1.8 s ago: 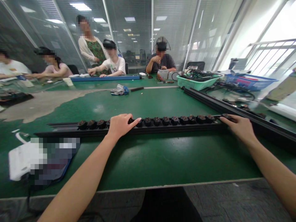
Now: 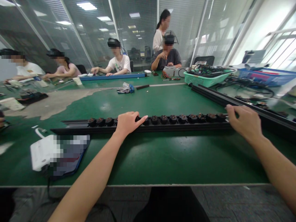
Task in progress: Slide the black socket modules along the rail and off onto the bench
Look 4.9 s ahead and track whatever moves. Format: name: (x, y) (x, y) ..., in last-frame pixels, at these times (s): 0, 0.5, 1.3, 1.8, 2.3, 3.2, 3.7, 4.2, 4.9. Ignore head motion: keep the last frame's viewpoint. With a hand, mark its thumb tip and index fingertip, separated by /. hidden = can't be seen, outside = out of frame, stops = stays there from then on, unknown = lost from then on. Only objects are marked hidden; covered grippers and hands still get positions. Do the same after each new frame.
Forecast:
left hand: (147, 117)/(138, 120) (148, 117)/(138, 121) (144, 115)/(134, 121) (142, 114)/(133, 120) (147, 116)/(139, 115) stops
right hand: (227, 109)/(226, 113) (224, 111)/(221, 118) (217, 115)/(218, 120) (213, 114)/(214, 118) (216, 112)/(210, 114) (211, 115)/(210, 116) (211, 117)/(211, 118) unknown

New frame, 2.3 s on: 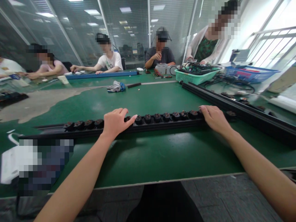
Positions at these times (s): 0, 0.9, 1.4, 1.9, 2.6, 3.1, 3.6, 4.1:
black socket module: (203, 113) (204, 114) (205, 114) (205, 114) (206, 113) (208, 113) (211, 112) (214, 111)
left hand: (135, 116)/(128, 115) (137, 115)/(129, 121) stops
right hand: (202, 109)/(198, 111) (197, 112)/(198, 113) (198, 113)/(199, 115) unknown

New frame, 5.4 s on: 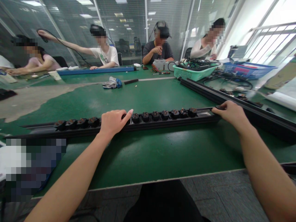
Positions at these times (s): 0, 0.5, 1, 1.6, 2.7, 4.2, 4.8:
black socket module: (222, 108) (228, 109) (219, 112) (222, 111) stops
black socket module: (192, 112) (192, 112) (192, 112) (192, 112) (194, 112) (199, 111) (201, 110)
right hand: (212, 109)/(220, 109) (218, 110)/(224, 109) (228, 104)/(231, 106) (192, 111)/(190, 107) (189, 112)/(191, 111) (192, 111)/(196, 110) (193, 112)/(197, 111)

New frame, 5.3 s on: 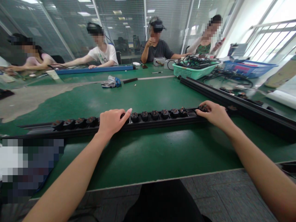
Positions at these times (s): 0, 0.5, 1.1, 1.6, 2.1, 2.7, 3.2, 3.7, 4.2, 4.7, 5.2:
black socket module: (203, 109) (207, 108) (210, 107) (213, 107) (216, 107) (219, 106) (222, 106) (223, 106) (224, 106) (230, 103) (219, 102)
right hand: (196, 111)/(199, 109) (199, 111)/(203, 109) (202, 110)/(206, 109) (204, 109)/(209, 109) (207, 109)/(212, 108) (210, 109)/(215, 108) (212, 109)/(217, 108) (214, 108)/(219, 107) (218, 107)/(220, 105) (222, 103)/(226, 102) (222, 113)/(228, 115)

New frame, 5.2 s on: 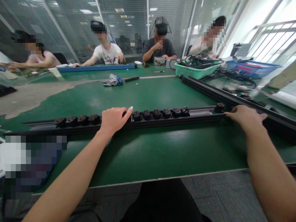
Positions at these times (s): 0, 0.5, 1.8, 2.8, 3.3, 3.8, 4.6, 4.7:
black socket module: (221, 101) (211, 100) stops
black socket module: (185, 112) (185, 112) (185, 112) (186, 112) (188, 112) (190, 112) (194, 112) (195, 112)
right hand: (224, 113)/(230, 115) (228, 103)/(223, 101) (184, 114)/(180, 109) (184, 114)/(181, 109) (186, 113)/(182, 109) (187, 113)/(184, 109) (191, 112)/(189, 110) (191, 112)/(190, 109)

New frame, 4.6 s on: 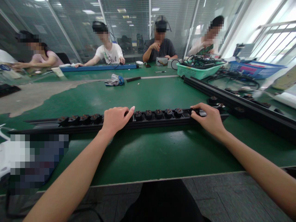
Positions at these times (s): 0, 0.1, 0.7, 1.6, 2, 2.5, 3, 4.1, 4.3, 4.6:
black socket module: (196, 112) (197, 112) (199, 111) (202, 111) stops
left hand: (134, 108)/(127, 117) (134, 108)/(127, 117) (134, 109)/(127, 117) (135, 108)/(127, 117) (135, 108)/(127, 117) (144, 109)/(136, 113) (178, 112)/(167, 109) (182, 122)/(172, 113) stops
right hand: (193, 112)/(191, 110) (194, 112)/(192, 110) (195, 112)/(194, 110) (196, 110)/(196, 109) (196, 110)/(196, 108) (196, 110)/(197, 109) (196, 110)/(196, 109) (194, 111)/(192, 106) (195, 111)/(195, 105) (195, 111)/(197, 109)

